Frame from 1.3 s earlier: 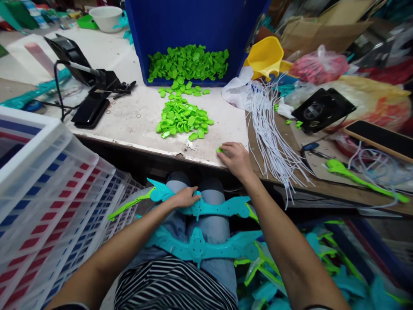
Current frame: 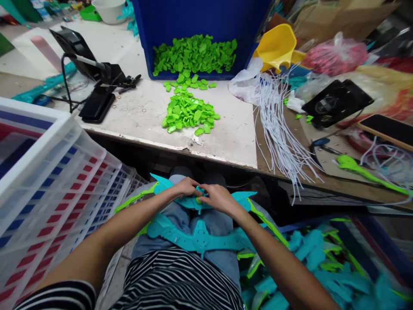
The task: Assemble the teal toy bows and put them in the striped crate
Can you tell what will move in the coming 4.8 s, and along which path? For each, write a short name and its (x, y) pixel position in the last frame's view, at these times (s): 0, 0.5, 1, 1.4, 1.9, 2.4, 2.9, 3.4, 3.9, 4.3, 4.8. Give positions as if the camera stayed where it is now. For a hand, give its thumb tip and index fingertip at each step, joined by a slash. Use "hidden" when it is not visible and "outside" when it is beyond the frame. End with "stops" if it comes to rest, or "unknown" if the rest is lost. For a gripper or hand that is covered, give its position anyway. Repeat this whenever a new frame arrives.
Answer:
teal toy bow with green limbs: (199, 201) (201, 199) (202, 192) (204, 195) (203, 196) (202, 195) (202, 193) (202, 201) stops
small green plastic cap: hidden hidden (236, 144) (231, 149) (232, 149) (203, 195) (201, 197) hidden hidden hidden hidden
small green plastic cap: hidden hidden hidden hidden hidden hidden hidden (198, 131) (216, 144) (223, 150) (199, 243)
left hand: (202, 195)/(202, 193) (197, 212)/(206, 196) (206, 192)/(201, 189) (211, 193)/(203, 193) (209, 189)/(200, 190) (210, 184)/(197, 190) (204, 195)/(200, 191) (198, 204)/(209, 201) (201, 233)/(197, 216) (201, 230)/(196, 231) (203, 225)/(199, 230)
right hand: (199, 196)/(197, 189) (205, 127)/(201, 127) (233, 143)/(232, 153) (229, 145)/(234, 151) (231, 153)/(230, 151) (204, 200)/(200, 196) (201, 197)/(204, 183) (210, 156)/(206, 155) (217, 137)/(217, 144) (220, 150)/(221, 147) (201, 251)/(194, 242)

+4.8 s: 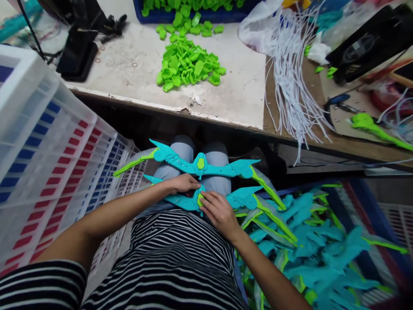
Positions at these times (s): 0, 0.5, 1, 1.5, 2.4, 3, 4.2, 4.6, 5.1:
teal toy bow with green limbs: (200, 201) (200, 199) (202, 201) (204, 201) (199, 202) (197, 201) (194, 194) (208, 206) (208, 206)
small green plastic cap: (200, 200) (199, 201) (203, 202) hidden hidden hidden (196, 192) (212, 206) (212, 206)
small green plastic cap: hidden hidden hidden (235, 80) (199, 201) (198, 203) hidden hidden hidden
white bowstring: hidden hidden hidden hidden hidden hidden hidden (295, 194) (286, 194)
white bowstring: hidden hidden hidden hidden hidden hidden hidden (302, 196) (291, 195)
left hand: (205, 187)/(200, 192) (206, 197)/(197, 194) (203, 220)/(207, 192) (201, 211)/(200, 199) (205, 191)/(197, 196) (201, 198)/(194, 196) (183, 200)/(199, 196) (239, 243)/(242, 239) (260, 239)/(262, 242)
right hand: (202, 208)/(196, 201) (198, 201)/(202, 191) (224, 109)/(219, 109) (239, 75)/(235, 78) (199, 209)/(195, 203) (196, 203)/(202, 190) unknown

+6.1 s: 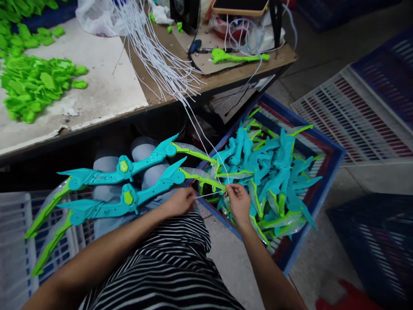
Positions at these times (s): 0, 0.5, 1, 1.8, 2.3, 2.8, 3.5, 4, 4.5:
teal toy bow with green limbs: (124, 169) (124, 169) (124, 169) (122, 169) (123, 168) (123, 166) (126, 164) (119, 160) (121, 161)
white bowstring: (208, 195) (188, 203) (165, 213) (184, 213) stops
white bowstring: (210, 145) (203, 143) (207, 142) (211, 131) (205, 136) (206, 131) (114, 182) (64, 191) (66, 180)
right hand: (225, 184)/(226, 187) (225, 186)/(228, 189) (230, 179)/(232, 181) (214, 163)/(215, 164) (211, 165)/(211, 167) (209, 165)/(214, 156) (170, 147)/(169, 137) (111, 166)/(96, 163) (115, 164)/(105, 160)

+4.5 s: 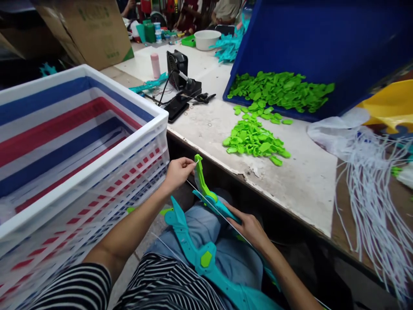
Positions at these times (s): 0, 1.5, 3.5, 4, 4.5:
teal toy bow with green limbs: (231, 217) (235, 226) (196, 177) (212, 207) (218, 207)
white bowstring: (223, 217) (212, 211) hidden (244, 224) (278, 270)
left hand: (197, 163)/(195, 166) (197, 169)/(193, 167) (200, 157)/(201, 156) (202, 162)/(204, 162) (206, 165)/(208, 169)
right hand: (229, 217)/(222, 202) (199, 169)/(196, 165) unknown

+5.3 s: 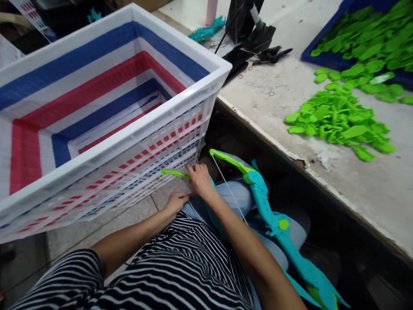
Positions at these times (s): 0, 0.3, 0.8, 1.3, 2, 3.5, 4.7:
teal toy bow with green limbs: (218, 224) (234, 240) (237, 251) (237, 250) (236, 249) (238, 252) (243, 239)
white bowstring: (193, 213) (192, 216) (194, 216) (194, 214) (199, 213) (228, 149) (247, 245)
right hand: (188, 178)/(185, 165) (196, 185)/(194, 174) (203, 192)/(201, 180) stops

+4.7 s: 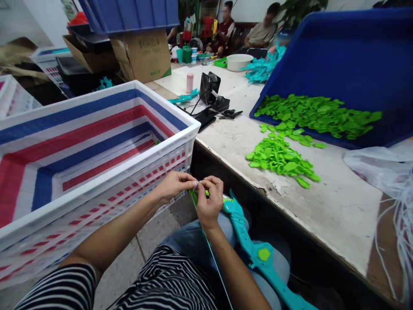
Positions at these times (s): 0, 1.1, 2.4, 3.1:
teal toy bow with green limbs: (218, 263) (221, 268) (223, 281) (227, 287)
white bowstring: (216, 263) (216, 253) (213, 252) (216, 257)
left hand: (202, 185)/(198, 185) (206, 185)/(203, 187) (201, 189)/(202, 190) (196, 193)/(201, 195)
right hand: (201, 183)/(198, 185) (207, 186)/(204, 186) (205, 187)/(201, 189) (210, 198)/(206, 199)

